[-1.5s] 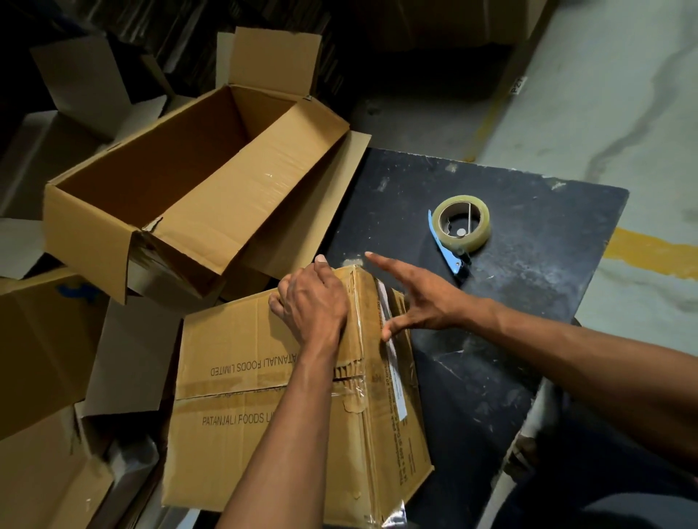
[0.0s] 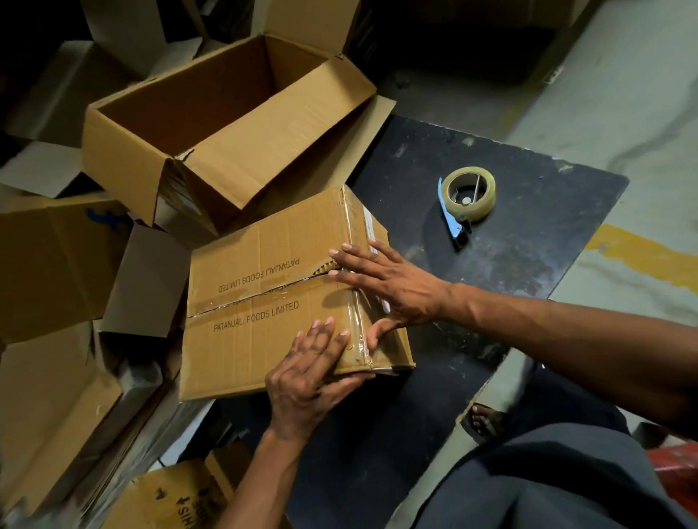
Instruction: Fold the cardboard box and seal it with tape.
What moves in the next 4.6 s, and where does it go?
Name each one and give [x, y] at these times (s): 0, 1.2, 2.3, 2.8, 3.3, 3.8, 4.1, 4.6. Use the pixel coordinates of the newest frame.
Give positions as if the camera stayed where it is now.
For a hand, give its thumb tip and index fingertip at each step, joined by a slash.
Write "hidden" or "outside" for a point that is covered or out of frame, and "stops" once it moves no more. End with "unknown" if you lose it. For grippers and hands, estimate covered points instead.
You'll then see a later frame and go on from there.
small Patanjali cardboard box: [289, 292] [294, 295] [298, 294] [296, 291] [289, 290] [278, 294] [277, 322] [296, 361]
left hand: [362, 370]/[339, 330] [382, 375]/[340, 327] [379, 344]/[342, 319] [378, 356]/[346, 318] [361, 260]/[323, 225] [314, 270]/[280, 253] [206, 351]/[183, 367] [203, 400]/[193, 408]
right hand: [365, 340]/[333, 266] [394, 356]/[338, 284] [377, 359]/[345, 285] [369, 329]/[355, 275] [349, 228]/[357, 199] [324, 281]/[344, 233] [331, 330]/[320, 251] [339, 293]/[328, 249]

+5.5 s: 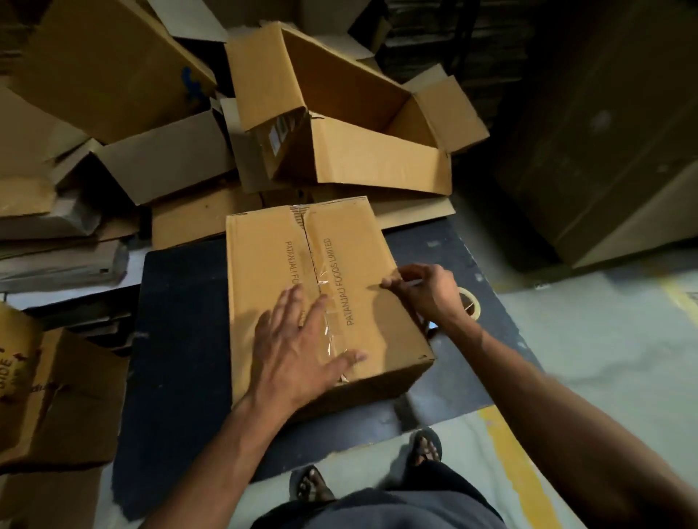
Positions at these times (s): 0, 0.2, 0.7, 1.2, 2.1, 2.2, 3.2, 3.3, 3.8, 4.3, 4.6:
small Patanjali cardboard box: [318, 303] [320, 299] [340, 293] [341, 298] stops
blue tape dispenser with tape roll: [465, 305] [465, 305] [463, 317] [523, 355] [473, 365] [445, 364] [389, 379] [388, 378] [386, 382] [443, 354] [491, 331]
left hand: [364, 351]/[320, 285] [397, 380]/[393, 313] [422, 352]/[414, 293] [506, 361]/[497, 377] [362, 377]/[373, 383] [312, 405]/[318, 409] [277, 408]/[283, 422] [281, 411]/[289, 422] [275, 431]/[284, 455] [320, 407]/[333, 374] [318, 407]/[335, 375]
right hand: [385, 278]/[392, 275] [422, 270]/[423, 272] [451, 303]/[430, 304] [524, 351]/[522, 334] [462, 378]/[407, 342] [436, 368]/[383, 347] [374, 376]/[332, 361] [374, 377]/[332, 360] [378, 381]/[331, 367] [423, 355]/[384, 347] [488, 329]/[438, 321]

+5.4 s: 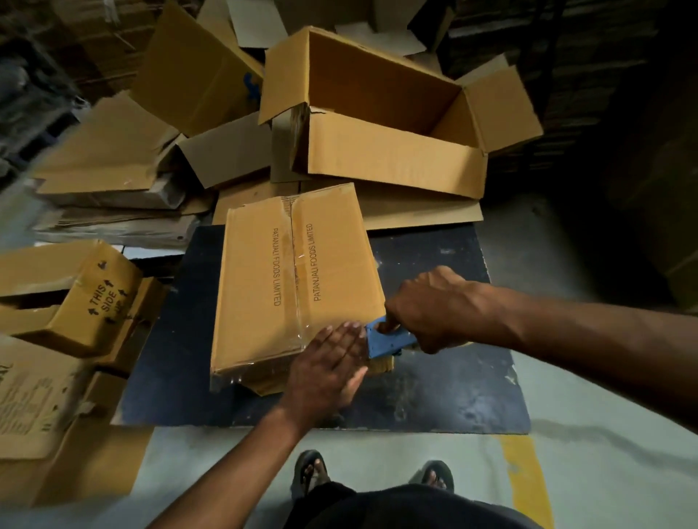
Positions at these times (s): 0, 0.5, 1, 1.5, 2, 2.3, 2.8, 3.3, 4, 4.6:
small Patanjali cardboard box: [298, 286] [301, 288] [310, 288] [319, 276] [328, 276] [320, 279] [293, 291] [292, 289] [292, 291] [311, 291]
blue tape dispenser with tape roll: [398, 338] [466, 335] [453, 347] [440, 352] [474, 366] [466, 354] [481, 346] stops
left hand: [360, 365]/[357, 332] [359, 371]/[359, 331] [375, 362]/[364, 327] [394, 366]/[393, 321] [398, 368]/[398, 335] [405, 349]/[401, 335] [407, 313]/[393, 323] [408, 306]/[396, 323] [407, 309]/[385, 327] [437, 291]/[414, 308]
right hand: [418, 335]/[382, 316] [476, 336]/[428, 308] [455, 342]/[421, 325] [440, 342]/[435, 329] [472, 354]/[451, 344] [469, 336]/[463, 330] [384, 375]/[417, 332] [332, 369]/[390, 347] [395, 332]/[387, 328] [422, 330]/[428, 321]

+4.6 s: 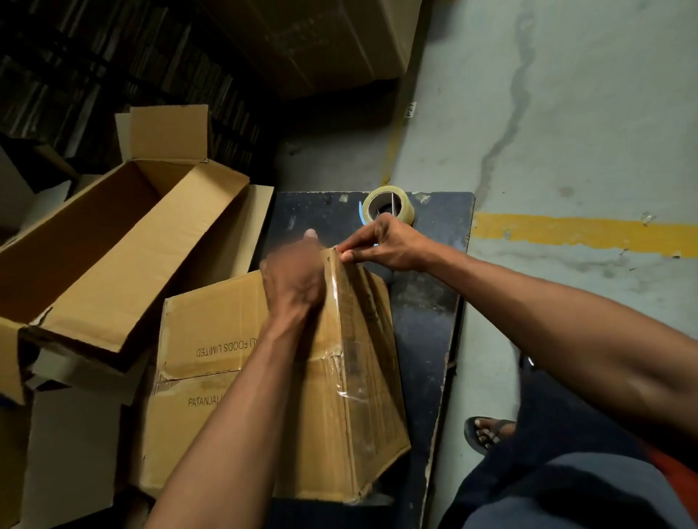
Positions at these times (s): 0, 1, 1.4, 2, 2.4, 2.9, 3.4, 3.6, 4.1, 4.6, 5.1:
small Patanjali cardboard box: [278, 382] [276, 376] [272, 380] [268, 381] [269, 380] [269, 380] [268, 379] [264, 383] [263, 387] [259, 396] [266, 392]
left hand: [308, 228]/[324, 262] [297, 242]/[308, 247] [344, 432]/[326, 387] [368, 485]/[340, 427] [372, 482]/[335, 421] [385, 508]/[336, 423] [377, 473]/[337, 417] [383, 456]/[337, 412] [382, 500]/[334, 429] [364, 473]/[336, 429] [182, 456]/[145, 470]
right hand: [349, 259]/[341, 251] [354, 320]/[344, 241] [348, 392]/[316, 317] [359, 430]/[319, 358] [361, 454]/[315, 374] [374, 459]/[321, 391] [388, 454]/[327, 384] [381, 474]/[325, 386] [377, 469]/[326, 392] [361, 465]/[327, 396] [245, 336]/[238, 302]

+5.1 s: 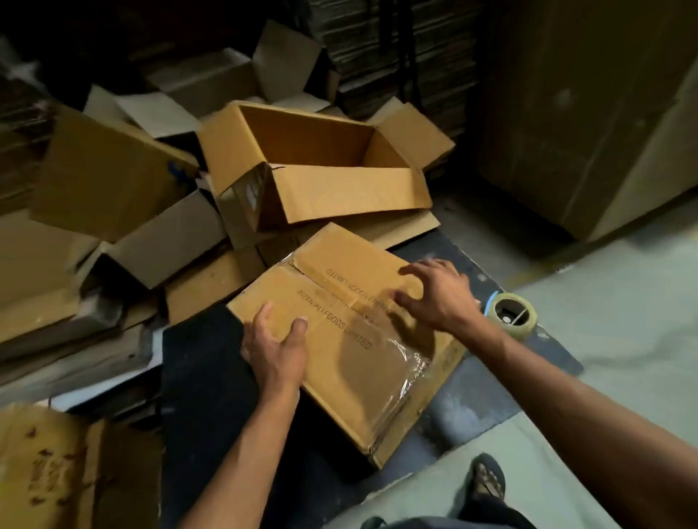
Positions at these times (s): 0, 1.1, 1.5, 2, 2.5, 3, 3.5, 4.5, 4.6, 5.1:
small Patanjali cardboard box: [354, 333] [565, 203] outside [666, 286] [619, 322] [554, 314] stops
long orange-brown boAt cardboard box: [322, 166] [322, 166] [322, 166] [322, 166] [322, 166] [322, 166] [322, 166] [301, 162] [294, 168] [258, 194]
left hand: [307, 314]/[274, 298] [460, 105]/[472, 112] outside [618, 277]/[596, 275] [588, 322]/[568, 313] [637, 279]/[626, 284] [413, 212]/[411, 208] [272, 206]/[249, 213] [275, 215]/[250, 224] [221, 223]/[201, 220]
right hand: [390, 292]/[399, 270] outside outside outside/[695, 301] [666, 318]/[642, 327] [661, 297]/[656, 300] [477, 223]/[476, 224] [362, 216]/[344, 175] [363, 216]/[342, 194] [335, 175]/[314, 172]

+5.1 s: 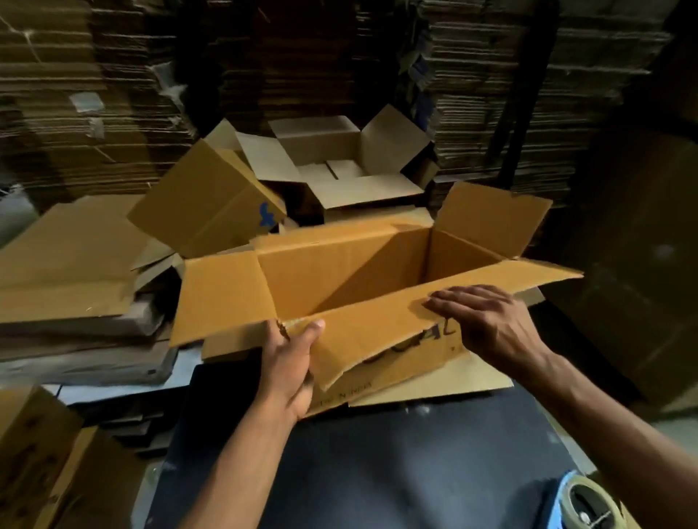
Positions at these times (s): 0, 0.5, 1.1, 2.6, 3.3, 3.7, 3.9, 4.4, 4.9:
blue tape dispenser with tape roll: [583, 505] [583, 505] [583, 505] [583, 505] [583, 505] [583, 505] [583, 505] [583, 505] [583, 521]
long orange-brown boAt cardboard box: [365, 300] outside outside outside outside outside outside outside outside
left hand: [320, 320]/[297, 303] outside/[274, 521] [368, 511]/[317, 456] outside/[366, 509] [231, 383]/[184, 375] outside/[284, 513] outside [543, 516]/[484, 432] [548, 500]/[494, 434]
right hand: [453, 308]/[430, 297] [463, 521]/[425, 510] [559, 400]/[595, 386] [464, 525]/[439, 470] outside outside outside/[422, 511] [576, 449]/[563, 432] [576, 494]/[549, 487]

